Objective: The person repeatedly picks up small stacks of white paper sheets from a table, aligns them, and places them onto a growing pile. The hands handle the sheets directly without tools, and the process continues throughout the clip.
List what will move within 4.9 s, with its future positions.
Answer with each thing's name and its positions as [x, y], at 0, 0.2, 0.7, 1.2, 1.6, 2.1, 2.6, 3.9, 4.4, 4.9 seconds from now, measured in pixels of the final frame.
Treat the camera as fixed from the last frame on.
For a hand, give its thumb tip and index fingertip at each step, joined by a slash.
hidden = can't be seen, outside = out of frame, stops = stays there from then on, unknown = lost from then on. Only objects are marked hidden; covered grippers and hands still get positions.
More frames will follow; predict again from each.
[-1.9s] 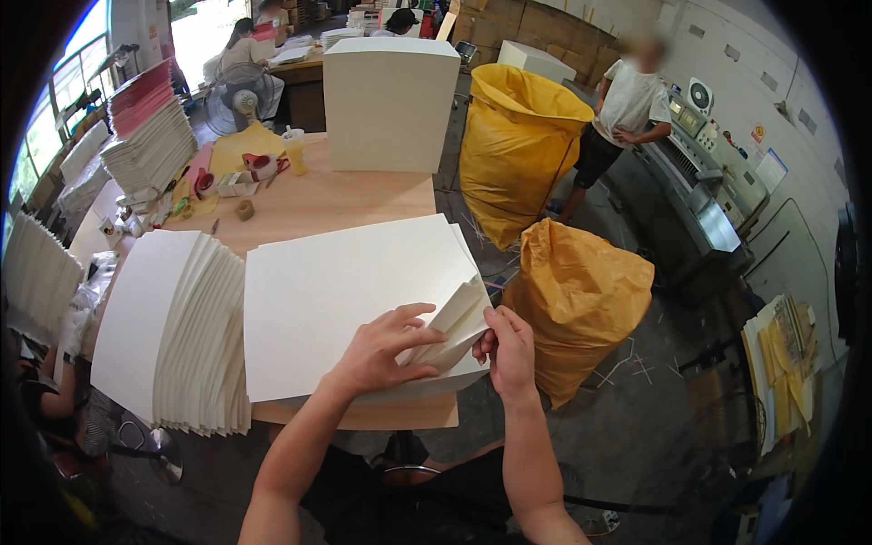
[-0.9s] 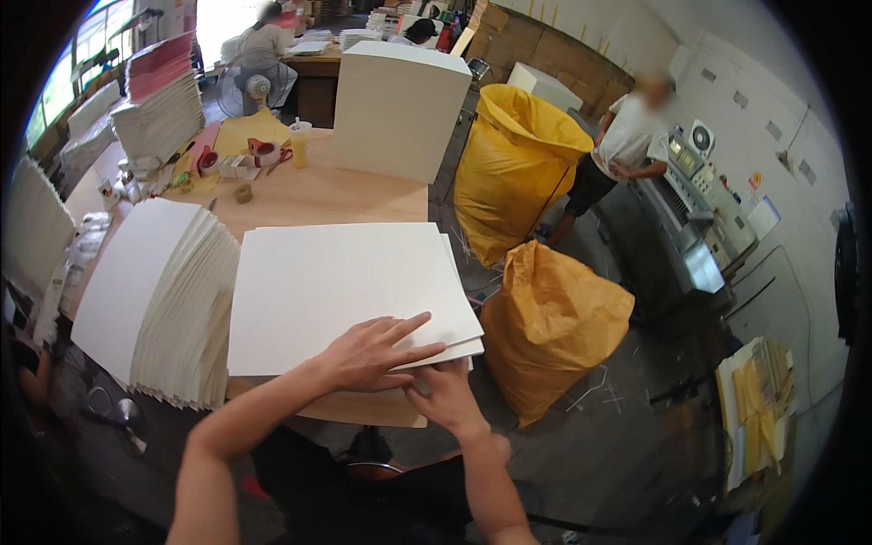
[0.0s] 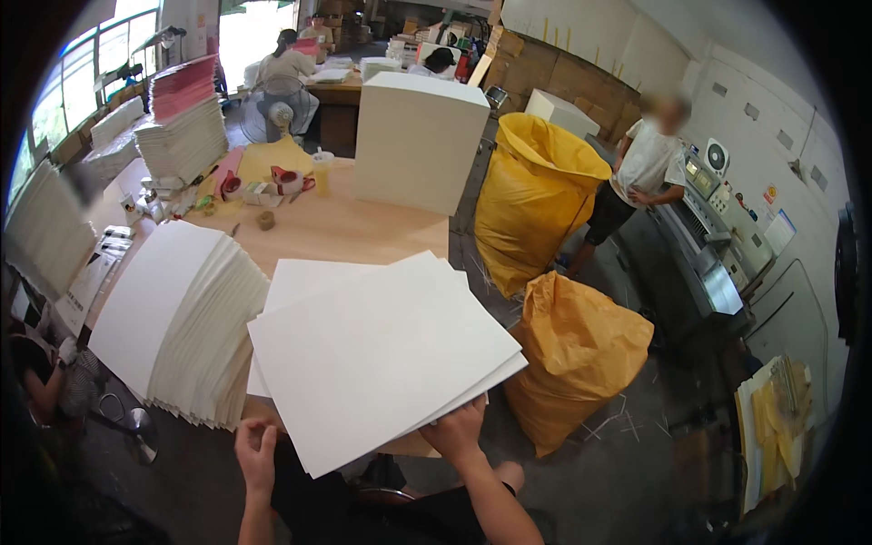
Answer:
batch of white paper sheets: [381, 354] [339, 362] [135, 277] [154, 299] stops
left hand: [274, 432]/[276, 428] [296, 438]/[302, 418] [117, 388]/[119, 372] [122, 372]/[132, 364] [226, 397]/[221, 379] [259, 383]/[257, 362] [259, 384]/[258, 362] [259, 385]/[256, 363] [252, 384]/[250, 361] [250, 379]/[249, 359]
right hand: [417, 410]/[424, 393] [412, 410]/[421, 387] [417, 407]/[435, 376] [419, 412]/[435, 383] [477, 394]/[494, 376] [476, 391]/[468, 376] [478, 389]/[471, 367] [482, 390]/[473, 369] [528, 356]/[555, 329] [492, 331]/[510, 296]

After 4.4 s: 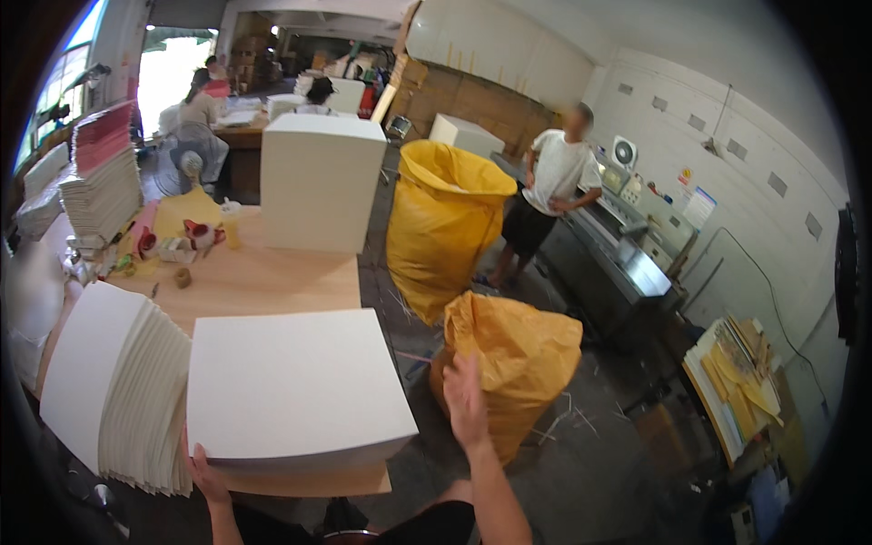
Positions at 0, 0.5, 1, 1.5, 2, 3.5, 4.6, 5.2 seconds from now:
left hand: [193, 446]/[187, 423] [190, 442]/[185, 422] [189, 445]/[185, 423] [190, 446]/[184, 423] [192, 446]/[184, 422] [328, 426]/[335, 410] [336, 446]/[336, 418] [331, 437]/[338, 416]
right hand: [448, 382]/[472, 351] [406, 365]/[418, 328] [402, 420]/[396, 403] [415, 416]/[410, 395] [426, 386]/[434, 357] [394, 399]/[413, 417] [398, 378]/[397, 398] [401, 381]/[402, 404]

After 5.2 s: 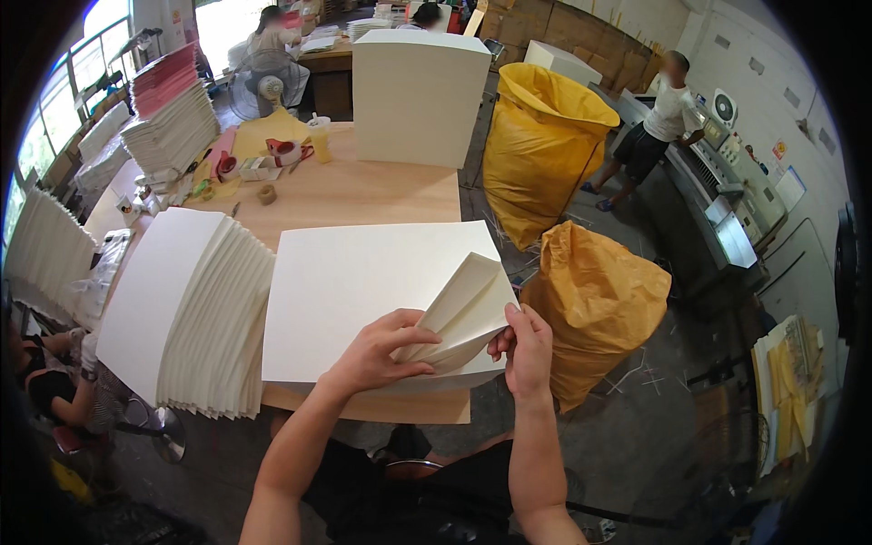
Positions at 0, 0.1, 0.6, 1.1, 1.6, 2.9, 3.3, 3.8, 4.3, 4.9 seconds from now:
left hand: [427, 361]/[440, 339] [428, 357]/[439, 333] [429, 370]/[440, 336] [431, 368]/[450, 330] [433, 354]/[448, 317] [437, 371]/[446, 339] [436, 358]/[447, 331] [433, 356]/[446, 330] [437, 369]/[447, 338] [439, 361]/[453, 324]
right hand: [513, 305]/[510, 331] [509, 308]/[508, 333] [510, 339]/[520, 354] [438, 386]/[441, 359] [503, 337]/[523, 355] [512, 308]/[506, 334] [507, 309]/[503, 338] [508, 313]/[508, 340] [495, 353]/[500, 354] [471, 375]/[468, 361]

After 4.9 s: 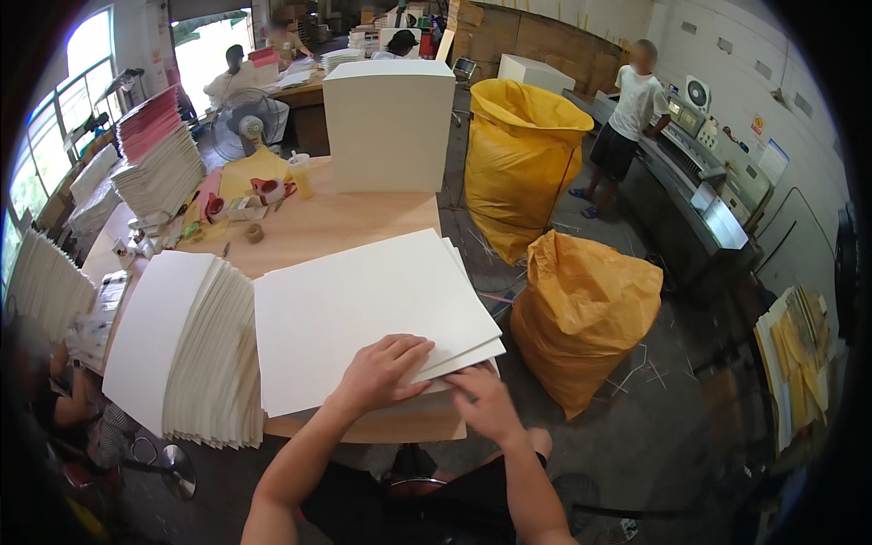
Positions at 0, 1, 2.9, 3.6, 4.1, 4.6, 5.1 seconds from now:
batch of white paper sheets: [365, 315] [355, 315] [355, 316] [359, 319] [368, 316] [379, 346] [343, 346]
left hand: [424, 380]/[433, 343] [433, 390]/[438, 356] [424, 377]/[433, 354] [425, 382]/[433, 355] [356, 391]/[371, 358] [317, 445]/[312, 441] [297, 428]/[299, 408]
right hand: [458, 390]/[453, 377] [482, 327]/[480, 348] [479, 334]/[480, 359] [450, 386]/[462, 372] [418, 405]/[423, 385] [425, 402]/[427, 379] [435, 390]/[442, 358]

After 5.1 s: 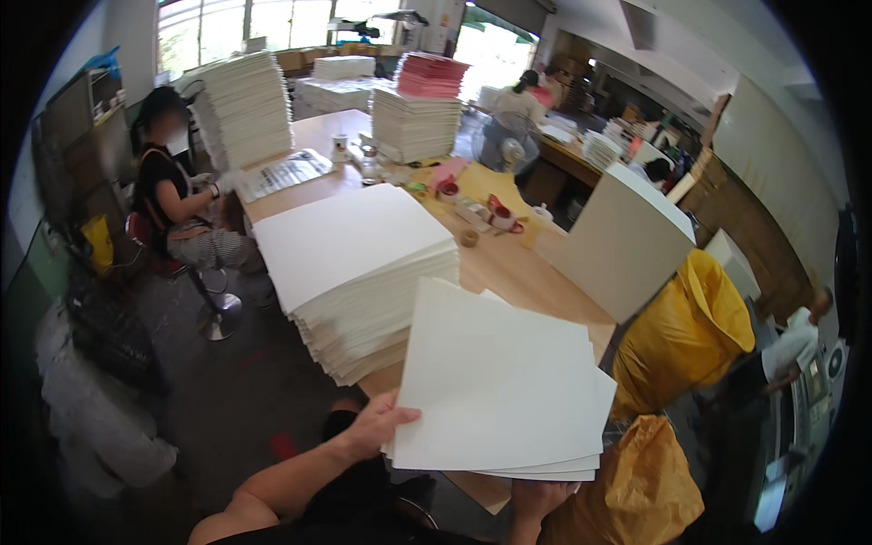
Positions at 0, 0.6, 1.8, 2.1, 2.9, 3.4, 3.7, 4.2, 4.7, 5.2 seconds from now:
batch of white paper sheets: [501, 387] [340, 234] [368, 241] stops
left hand: [414, 412]/[425, 398] [271, 266]/[282, 263] [526, 438]/[540, 437] [531, 451]/[546, 439] [525, 460]/[547, 442] [533, 453]/[556, 433] [522, 461]/[549, 440] [524, 458]/[547, 442] [515, 462]/[558, 449] [527, 457]/[550, 446]
right hand: [518, 466]/[545, 449] [514, 468]/[543, 451] [586, 475]/[581, 494] [591, 450]/[579, 466] [598, 445]/[583, 458] [592, 442]/[578, 461] [600, 446]/[584, 465] [599, 445]/[584, 464] [508, 475]/[523, 455] [564, 488]/[566, 499]

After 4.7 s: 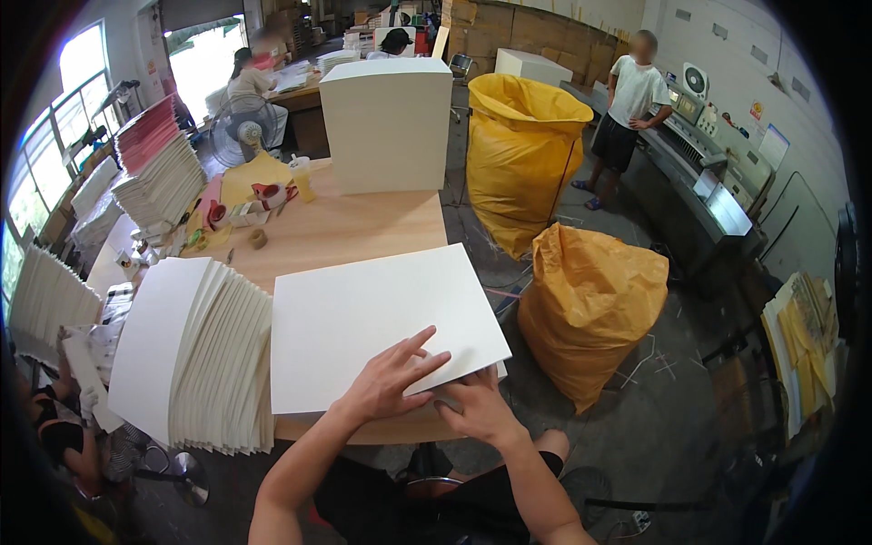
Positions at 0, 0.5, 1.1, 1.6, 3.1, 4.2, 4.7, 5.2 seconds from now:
batch of white paper sheets: [381, 324] [377, 324] [367, 323] [369, 321] [370, 323] [375, 320] [364, 320] [366, 320]
left hand: [430, 394]/[450, 356] [436, 381]/[445, 356] [434, 377]/[442, 359] [438, 383]/[446, 354] [437, 380]/[444, 354] [439, 373]/[448, 336] [435, 366]/[450, 350] [441, 381]/[449, 351]
right hand: [439, 408]/[434, 381] [503, 372]/[515, 378] [480, 328]/[483, 349] [484, 329]/[487, 351] [488, 324]/[493, 349] [499, 364]/[514, 376] [480, 338]/[486, 355] [485, 333]/[490, 355]

